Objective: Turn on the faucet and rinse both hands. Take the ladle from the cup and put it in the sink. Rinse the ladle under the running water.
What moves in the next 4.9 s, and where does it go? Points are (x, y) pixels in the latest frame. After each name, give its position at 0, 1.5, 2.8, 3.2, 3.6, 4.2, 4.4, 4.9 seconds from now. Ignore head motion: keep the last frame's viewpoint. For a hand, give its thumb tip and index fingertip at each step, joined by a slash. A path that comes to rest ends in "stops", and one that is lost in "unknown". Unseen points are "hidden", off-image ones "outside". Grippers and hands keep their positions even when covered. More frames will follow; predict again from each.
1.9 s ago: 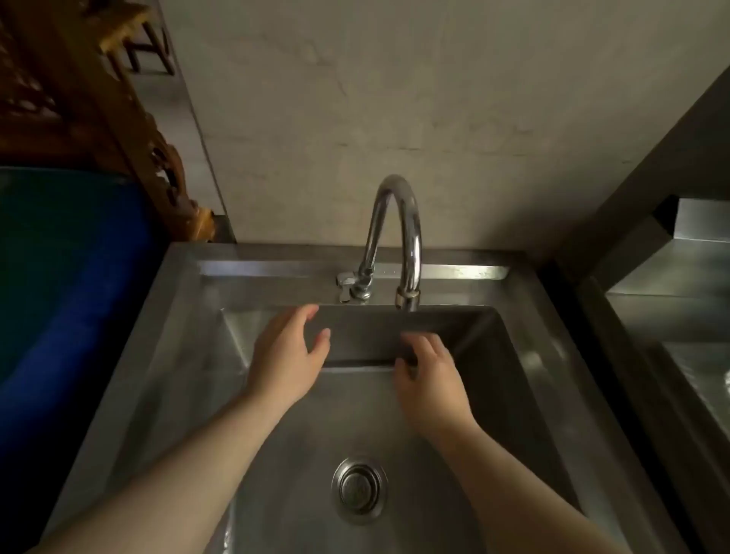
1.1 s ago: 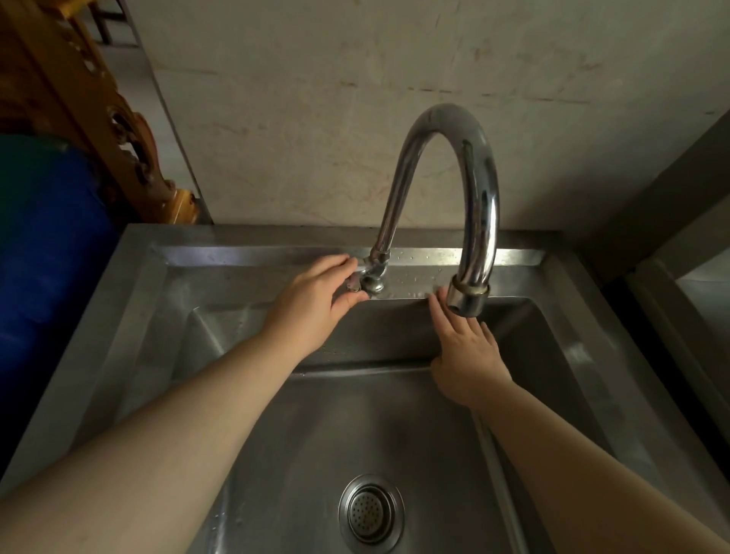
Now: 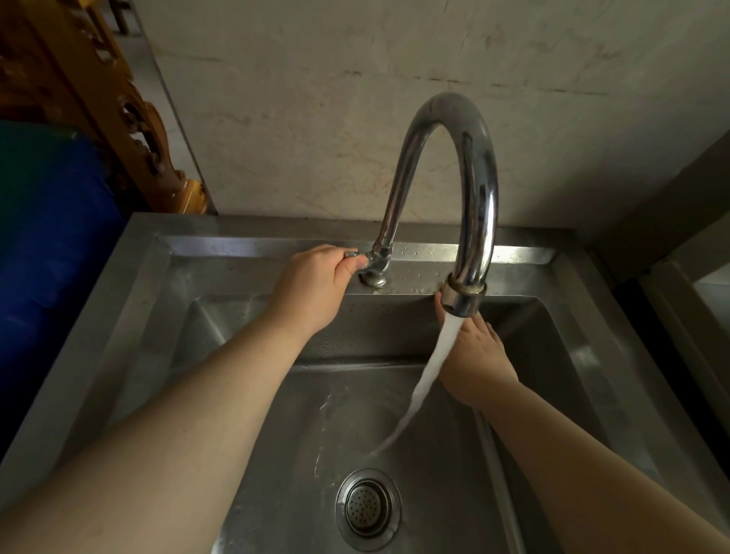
long twisted metal ladle with fork end: hidden hidden hidden hidden hidden outside outside (489, 458)
right hand: (443, 350)/(442, 286) outside unknown

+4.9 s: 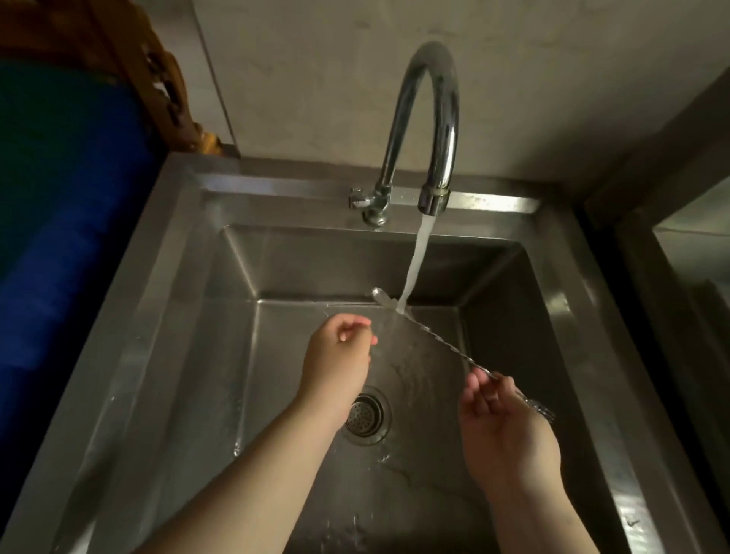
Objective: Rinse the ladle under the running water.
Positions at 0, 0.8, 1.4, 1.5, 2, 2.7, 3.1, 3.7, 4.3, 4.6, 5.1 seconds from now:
long twisted metal ladle with fork end: (459, 352) (414, 345) (350, 300) (352, 298) (457, 322) (433, 337) (397, 383) (412, 408) stops
left hand: (362, 330)/(375, 320) (364, 278)/(367, 284) (292, 232)/(300, 248) (284, 233)/(292, 241) (350, 301)/(357, 300) (338, 282)/(344, 280) (364, 282)/(361, 269) (342, 315)/(350, 310) (317, 326)/(322, 315) (175, 353)/(178, 327) unknown
right hand: (498, 378)/(489, 370) (440, 374)/(435, 372) (364, 318)/(355, 315) (375, 319)/(368, 316) (498, 327)/(489, 321) (480, 368)/(479, 362) (407, 440)/(405, 446) (412, 439)/(412, 441) (406, 438)/(399, 440) (304, 436)/(280, 427) outside

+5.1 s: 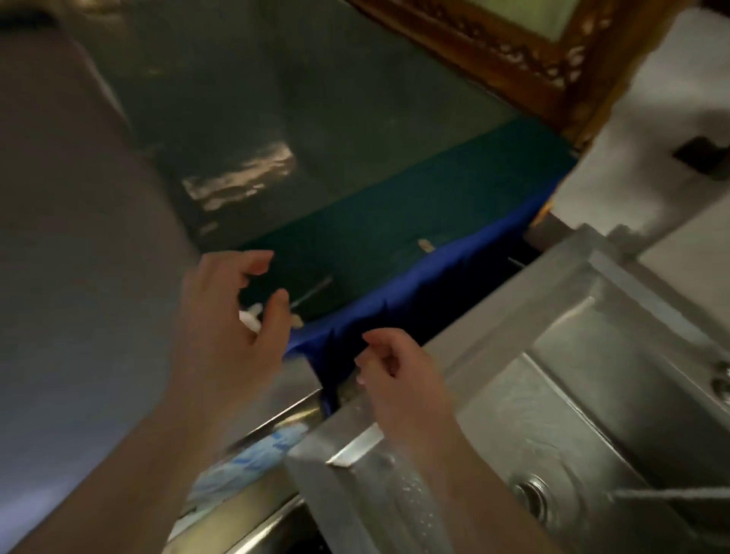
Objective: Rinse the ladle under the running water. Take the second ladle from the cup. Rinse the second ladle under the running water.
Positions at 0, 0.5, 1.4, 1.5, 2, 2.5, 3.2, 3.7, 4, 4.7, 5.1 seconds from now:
long twisted metal ladle with fork end: (293, 305) (259, 311) (362, 318) (417, 332) (600, 464) outside outside outside outside (712, 487) outside
left hand: (276, 295)/(270, 259) (266, 371)/(225, 327) (260, 364)/(181, 308) (282, 356)/(207, 302) (692, 457)/(695, 449) outside outside outside outside (672, 480)/(692, 487) (644, 459)/(659, 456)
right hand: (363, 355)/(358, 344) (294, 296)/(288, 290) (414, 329)/(401, 317) (479, 343)/(465, 338) unknown

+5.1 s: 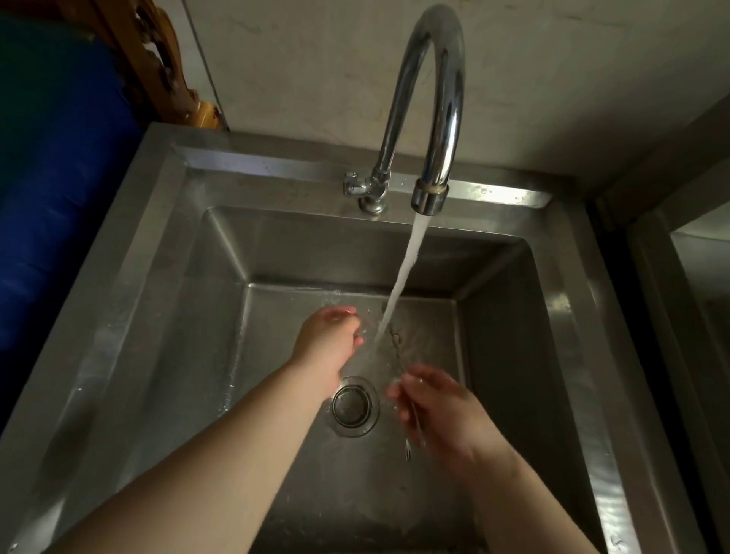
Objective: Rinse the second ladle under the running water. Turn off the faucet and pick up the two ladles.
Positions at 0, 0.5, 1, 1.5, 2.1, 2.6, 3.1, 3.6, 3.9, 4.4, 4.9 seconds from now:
long twisted metal ladle with fork end: (406, 383) (397, 394) (387, 393) (386, 393) (386, 393) (386, 393) (386, 393) (386, 393) (386, 393) (385, 392) (379, 398)
left hand: (353, 320)/(358, 309) (350, 267)/(360, 264) (341, 220)/(339, 206) (349, 174)/(354, 163) (349, 176)/(357, 172) (349, 187)/(356, 181) (346, 213)/(353, 201) (357, 249)/(344, 200) (382, 370)/(378, 371) (387, 392)/(379, 399) (383, 396)/(377, 403)
right hand: (403, 380)/(398, 375) (395, 408)/(387, 415) (390, 408)/(384, 409) (405, 357)/(406, 334) (421, 269)/(438, 213) (430, 268)/(439, 213) (434, 269)/(440, 215) (430, 280)/(439, 227) (411, 382)/(416, 366) (412, 410)/(410, 412) (410, 417)/(407, 414)

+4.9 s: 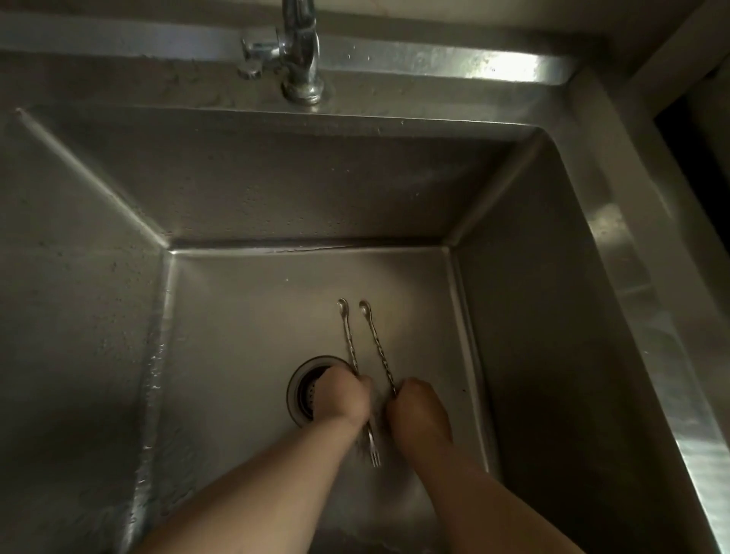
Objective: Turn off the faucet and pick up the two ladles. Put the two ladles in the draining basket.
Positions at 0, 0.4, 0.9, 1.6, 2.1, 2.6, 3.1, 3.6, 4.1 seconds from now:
long twisted metal ladle with fork end: (358, 380) (358, 371) (359, 292) (326, 477) hidden hidden outside outside outside
left hand: (363, 377)/(357, 387) (360, 368)/(357, 378) (374, 336)/(357, 357) (334, 447)/(322, 465) (457, 502)/outside unknown
right hand: (401, 400)/(398, 396) (396, 404)/(399, 405) (541, 448)/(549, 454) (586, 547)/outside outside unknown

